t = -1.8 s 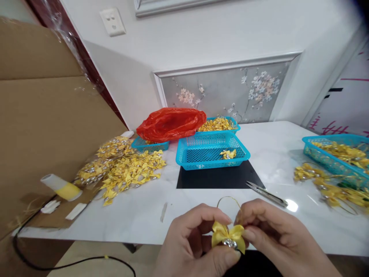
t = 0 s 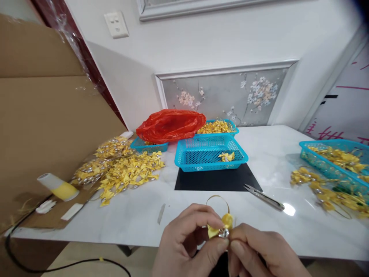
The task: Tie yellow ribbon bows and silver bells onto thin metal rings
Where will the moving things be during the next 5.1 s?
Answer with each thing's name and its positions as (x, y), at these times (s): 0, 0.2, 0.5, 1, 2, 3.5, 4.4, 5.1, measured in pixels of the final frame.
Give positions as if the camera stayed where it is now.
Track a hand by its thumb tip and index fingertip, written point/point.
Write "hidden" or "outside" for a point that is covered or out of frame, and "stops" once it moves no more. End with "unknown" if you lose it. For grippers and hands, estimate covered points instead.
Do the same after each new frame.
metal ring with yellow bow, silver bell and thread: (222, 224) (224, 227) (231, 237) (230, 239) (231, 239) (231, 238) (232, 239) (210, 210)
left hand: (228, 238)/(229, 233) (227, 241)/(226, 234) (236, 253)/(237, 241) (236, 249)/(236, 243) (238, 255)/(236, 242) (236, 251)/(236, 244) (238, 249)/(234, 242) (211, 217)/(213, 214)

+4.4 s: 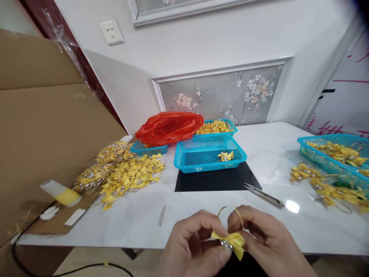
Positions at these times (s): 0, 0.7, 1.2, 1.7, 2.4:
metal ring with yellow bow, silver bell and thread: (229, 239) (207, 211) (192, 204) (209, 221) (211, 221)
left hand: (234, 249)/(230, 242) (209, 217)/(210, 215) (193, 209)/(193, 205) (209, 226)/(208, 225) (208, 228)/(208, 225)
right hand: (232, 227)/(235, 236) (232, 254)/(226, 272) unknown

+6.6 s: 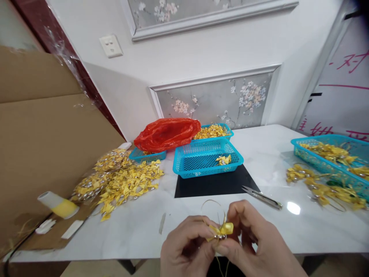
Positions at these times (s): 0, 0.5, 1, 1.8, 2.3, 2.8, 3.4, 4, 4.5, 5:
metal ring with yellow bow, silver bell and thread: (222, 229) (228, 236) (224, 232) (223, 231) (222, 236) (220, 238) (209, 221) (221, 223) (207, 210) (216, 221)
left hand: (219, 242)/(221, 239) (229, 247)/(220, 233) (224, 244)/(215, 232) (224, 243)/(216, 231) (221, 244)/(215, 230) (220, 253)/(214, 232) (202, 220)/(206, 214) (220, 219)/(209, 199) (207, 211)/(204, 207) (214, 223)/(215, 225)
right hand: (222, 242)/(229, 230) (223, 231)/(227, 235) (224, 221)/(227, 231) (245, 201)/(246, 200) (283, 181)/(285, 187) (279, 183)/(282, 185) (226, 219)/(222, 221) (211, 198)/(215, 209) unknown

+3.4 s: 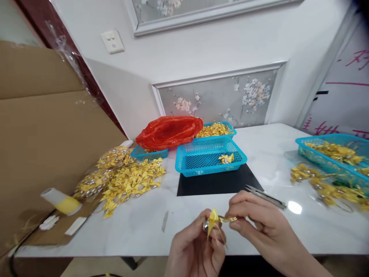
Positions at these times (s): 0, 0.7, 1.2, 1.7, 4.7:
metal ring with yellow bow, silver bell and thread: (214, 220) (226, 221) (211, 209) (222, 220) (217, 210)
left hand: (207, 219)/(211, 213) (225, 218)/(213, 197) (210, 210)/(208, 206) (219, 222)/(220, 224) (222, 220)/(218, 227)
right hand: (231, 218)/(228, 220) (215, 197)/(220, 207) unknown

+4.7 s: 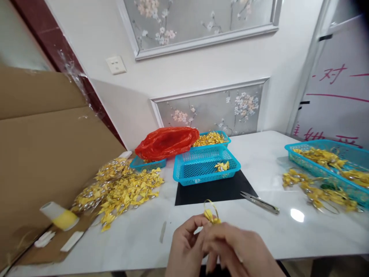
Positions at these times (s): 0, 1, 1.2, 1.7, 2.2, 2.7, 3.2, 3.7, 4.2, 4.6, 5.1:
metal ring with yellow bow, silver bell and thread: (212, 216) (209, 230) (213, 230) (211, 226) (209, 221) (208, 220) (204, 221) (204, 218) (205, 218) (206, 216) (208, 223)
left hand: (215, 224)/(212, 233) (210, 225)/(210, 240) (212, 225)/(212, 241) (208, 227)/(211, 240) (208, 228)/(215, 237) (204, 223)/(210, 233) (198, 220)/(201, 231) (202, 215)/(203, 228) (203, 218)/(203, 231) (203, 219)/(204, 233) (204, 216)/(207, 227)

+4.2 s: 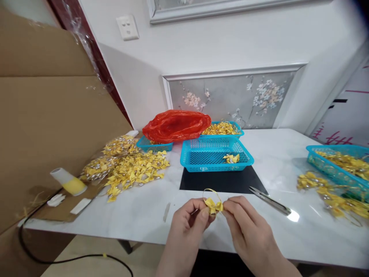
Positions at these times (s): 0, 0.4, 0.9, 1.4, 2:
metal ring with yellow bow, silver bell and thread: (213, 205) (214, 204) (215, 210) (215, 212) (217, 214)
right hand: (227, 210)/(219, 212) (227, 212)/(225, 224) (241, 211)/(231, 210) unknown

